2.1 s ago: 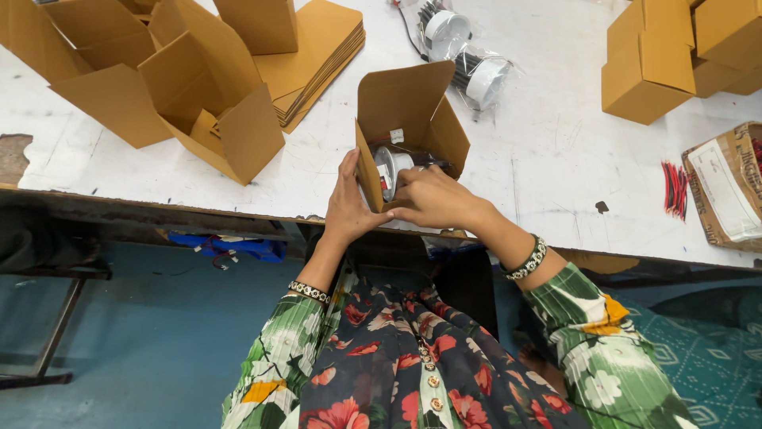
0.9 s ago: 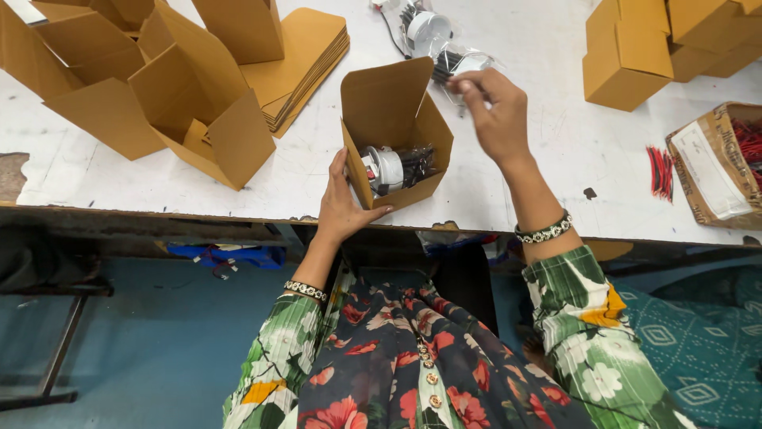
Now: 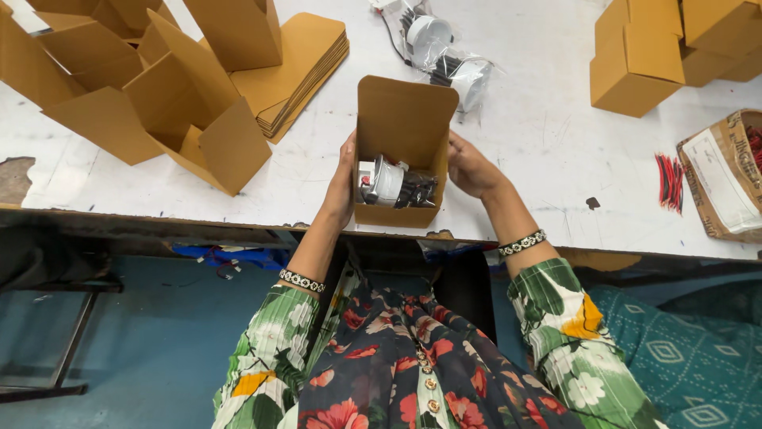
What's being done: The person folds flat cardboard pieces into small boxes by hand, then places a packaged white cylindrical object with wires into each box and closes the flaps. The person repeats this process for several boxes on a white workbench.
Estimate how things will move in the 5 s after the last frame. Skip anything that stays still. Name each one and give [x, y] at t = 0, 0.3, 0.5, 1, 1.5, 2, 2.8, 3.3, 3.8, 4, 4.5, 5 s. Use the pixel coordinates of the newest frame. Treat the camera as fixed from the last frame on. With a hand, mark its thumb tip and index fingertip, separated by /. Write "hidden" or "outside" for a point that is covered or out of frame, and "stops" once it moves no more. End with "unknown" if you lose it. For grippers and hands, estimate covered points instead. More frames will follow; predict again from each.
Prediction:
small brown cardboard box: [401, 157] [409, 154] [409, 154] [405, 164] [407, 166] [404, 183] [405, 178] [405, 181] [410, 183] [413, 177] [480, 169] [529, 176]
left hand: [348, 143]/[364, 127] [355, 144]/[366, 128] [381, 148]/[365, 127] [399, 167]/[370, 138] [399, 162]/[373, 126] [374, 189]/[381, 168] [393, 198]/[384, 173] [394, 225]/[394, 190] [393, 225]/[399, 194] [396, 211]/[406, 183] [430, 179]/[454, 164] [457, 190]/[452, 165]
right hand: [449, 147]/[425, 123] [447, 108]/[435, 110] [444, 105]/[425, 110] [412, 164]/[423, 135] [418, 162]/[426, 132] [430, 201]/[427, 169] [424, 198]/[425, 181] [418, 220]/[425, 192] [421, 218]/[430, 195] [428, 209]/[432, 192] [449, 208]/[488, 165] [512, 215]/[559, 180]

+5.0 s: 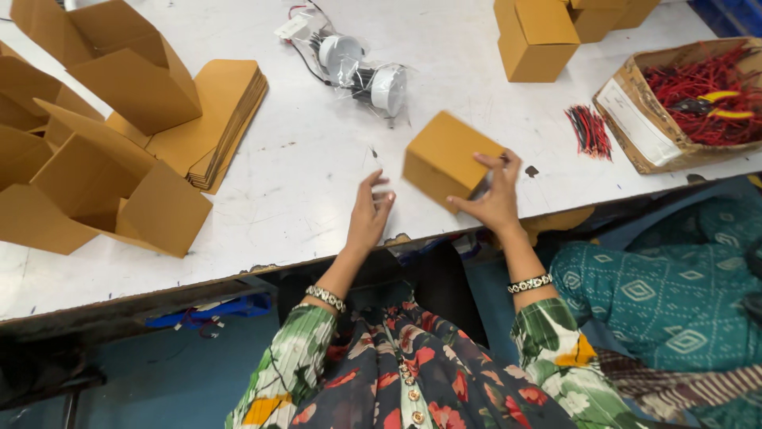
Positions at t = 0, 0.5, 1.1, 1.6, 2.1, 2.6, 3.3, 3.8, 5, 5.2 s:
small brown cardboard box: [451, 160] [526, 84] [531, 77] [502, 90] outside outside stops
small brown cardboard box: [121, 188] [121, 188] [121, 188] [121, 188] [121, 188] [121, 188] [121, 188] [248, 188] [272, 176] [273, 164]
wrapped white cylindrical light with wires: [380, 88] [380, 88] [380, 88] [380, 88] [380, 88] [380, 88] [380, 88] [365, 89] [372, 166] [421, 148]
left hand: [391, 194]/[381, 172] [392, 221]/[394, 213] [395, 222]/[395, 217] [397, 221]/[394, 215] [398, 222]/[393, 214] [402, 224]/[394, 214] [153, 228]/[101, 212] [313, 229]/[294, 225] [342, 217]/[321, 209] [345, 207]/[328, 195]
right hand: [451, 200]/[479, 155] [497, 113]/[543, 86] [506, 109]/[550, 82] [489, 126]/[532, 96] outside [431, 97]/[447, 68] [423, 184]/[421, 181] [370, 116]/[367, 67] [382, 187]/[379, 154] [415, 173]/[420, 152]

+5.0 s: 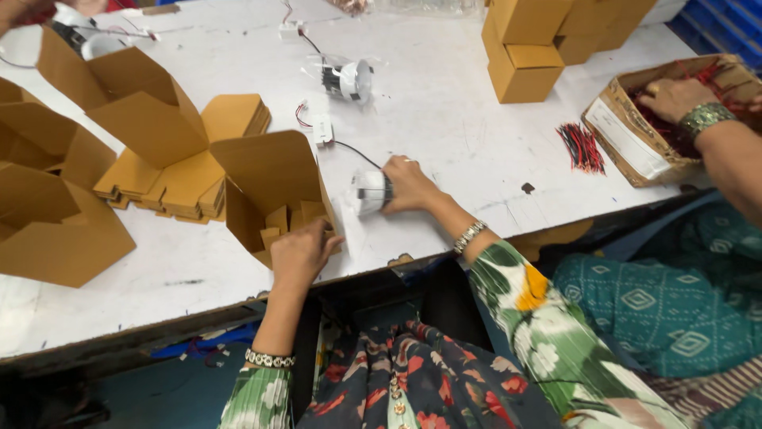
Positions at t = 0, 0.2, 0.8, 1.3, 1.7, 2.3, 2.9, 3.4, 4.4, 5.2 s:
small brown cardboard box: [276, 200] [278, 188] [323, 197] [328, 191] [326, 186] [329, 186] [334, 179] [339, 174] [333, 163] [329, 166]
wrapped white cylindrical light with wires: [374, 191] [422, 174] [397, 150] [311, 211] [311, 207] [321, 210] [343, 199] [353, 200] [342, 184] [338, 199]
left hand: [343, 240]/[323, 233] [347, 231]/[331, 219] [283, 199]/[263, 186] [277, 200]/[280, 190] [276, 199]/[277, 188] [285, 199]/[282, 187] [348, 224]/[342, 165] [345, 210]/[359, 169] [333, 210]/[339, 168] [331, 204]/[343, 172]
right hand: [384, 211]/[382, 179] [416, 198]/[421, 177] [394, 194]/[407, 152] [340, 227]/[324, 188] [337, 224]/[329, 177] [345, 199]/[320, 175] [422, 208]/[427, 183] [389, 166]/[399, 142] [361, 226]/[329, 209] [377, 241]/[339, 231]

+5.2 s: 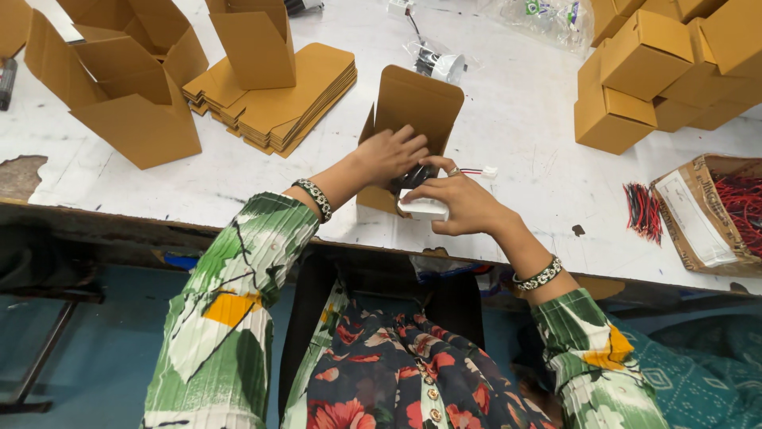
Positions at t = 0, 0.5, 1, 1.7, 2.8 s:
wrapped white cylindrical light with wires: [412, 175] [409, 180] [411, 178] [408, 181] [397, 184]
left hand: [397, 180]/[419, 153] [405, 200]/[413, 161] [400, 212]/[400, 176] [408, 220]/[411, 175] [361, 162]/[358, 148]
right hand: [437, 226]/[407, 204] [447, 179]/[447, 146] [419, 147]/[418, 128] [429, 137]/[427, 115] [388, 160]/[372, 165]

